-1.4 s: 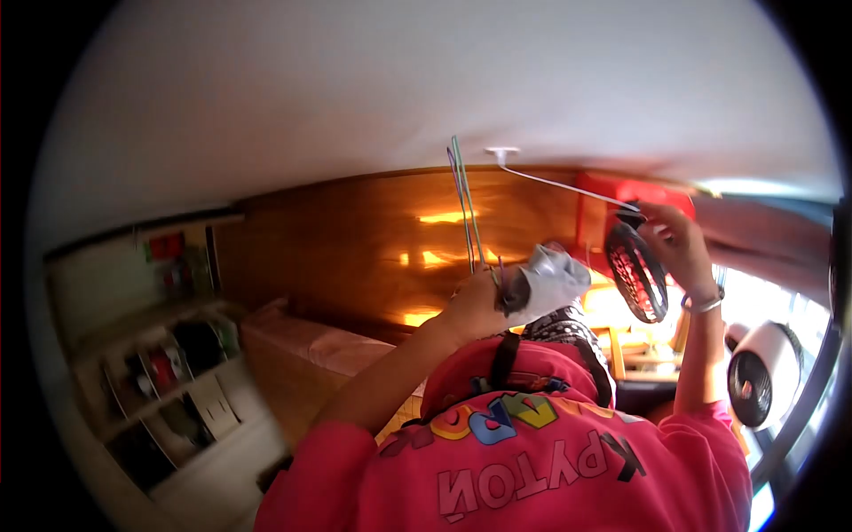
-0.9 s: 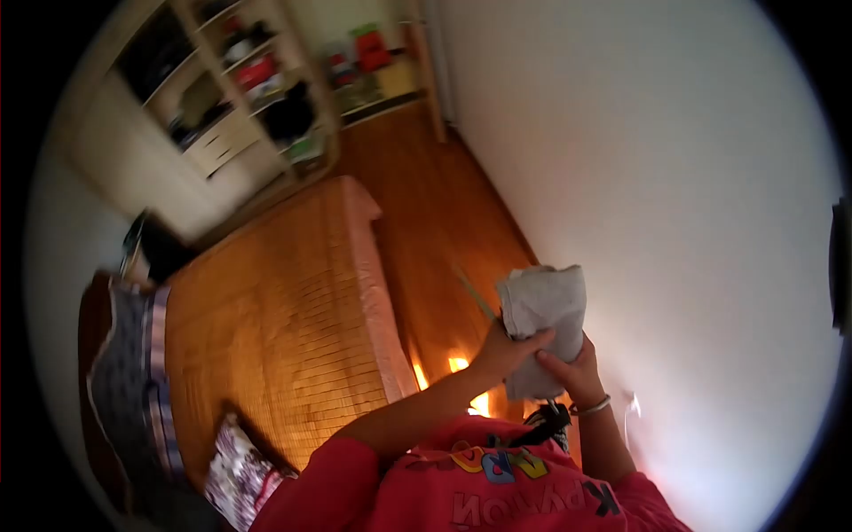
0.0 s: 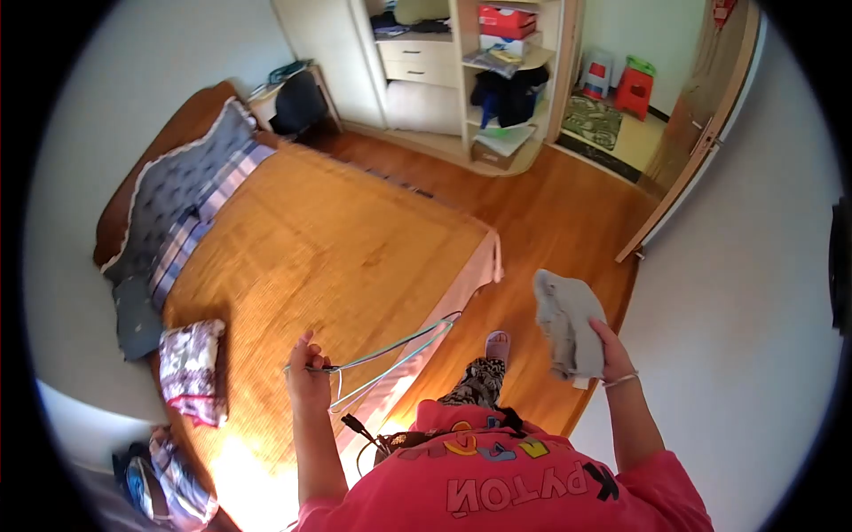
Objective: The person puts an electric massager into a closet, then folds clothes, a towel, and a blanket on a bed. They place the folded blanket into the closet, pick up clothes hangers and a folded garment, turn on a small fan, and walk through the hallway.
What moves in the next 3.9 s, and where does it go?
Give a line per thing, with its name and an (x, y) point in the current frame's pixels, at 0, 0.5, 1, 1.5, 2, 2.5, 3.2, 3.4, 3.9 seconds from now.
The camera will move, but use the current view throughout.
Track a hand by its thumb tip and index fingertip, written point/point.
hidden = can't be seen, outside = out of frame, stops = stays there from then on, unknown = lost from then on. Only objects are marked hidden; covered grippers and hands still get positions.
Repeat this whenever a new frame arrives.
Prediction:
folded gray garment: (570, 326) (645, 168) (641, 73) (615, 35) (620, 22) (633, 34) (679, 54) (698, 64) (737, 96)
bunch of wire clothes hangers: (379, 359) (567, 148) (605, 112) (597, 78) (598, 54) (639, 49) (690, 94) (703, 99) (727, 111)
left hand: (303, 336)/(310, 332) (601, 156)/(587, 144) (627, 107)/(614, 109) (616, 55)/(617, 63) (622, 39)/(624, 45) (627, 44)/(625, 50) (675, 61)/(675, 67) (692, 71)/(692, 77) (730, 104)/(731, 110)
right hand: (596, 319)/(578, 316) (660, 207)/(643, 207) (649, 96)/(639, 99) (634, 85)/(630, 90) (619, 66)/(614, 67) (633, 51)/(633, 49) (696, 94)/(695, 97) (702, 97)/(699, 98) (730, 109)/(729, 112)

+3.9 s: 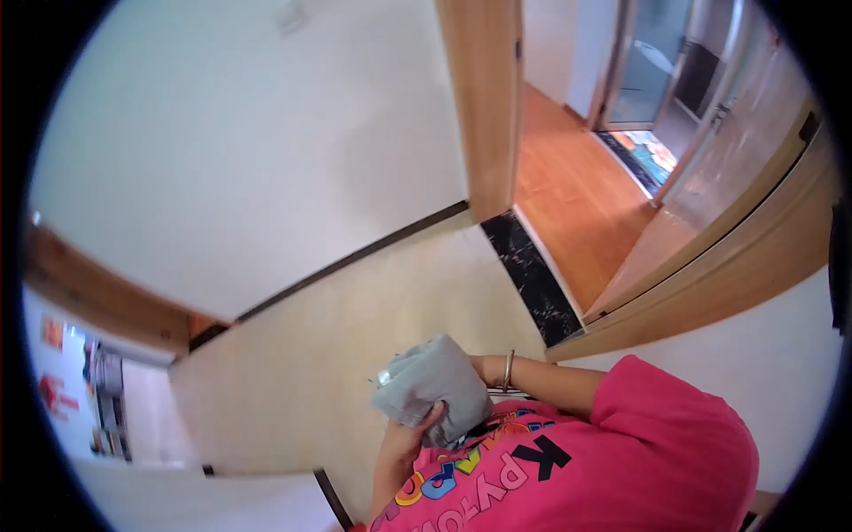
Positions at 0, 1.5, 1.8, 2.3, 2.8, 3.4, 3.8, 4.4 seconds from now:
folded gray garment: (433, 388) (591, 44) (550, 12) outside outside outside hidden hidden
bunch of wire clothes hangers: (499, 392) (576, 41) (548, 27) (514, 12) (447, 0) outside (469, 11) (511, 34)
left hand: (444, 402)/(427, 380) (572, 42)/(578, 53) (534, 24)/(542, 32) (482, 14)/(483, 18) outside/(447, 1) outside outside (540, 40)/(536, 42)
right hand: (441, 386)/(432, 384) (601, 53)/(595, 59) (557, 24)/(549, 29) (501, 10)/(496, 14) outside (437, 1)/(433, 2) (468, 9)/(467, 13) (508, 31)/(510, 36)

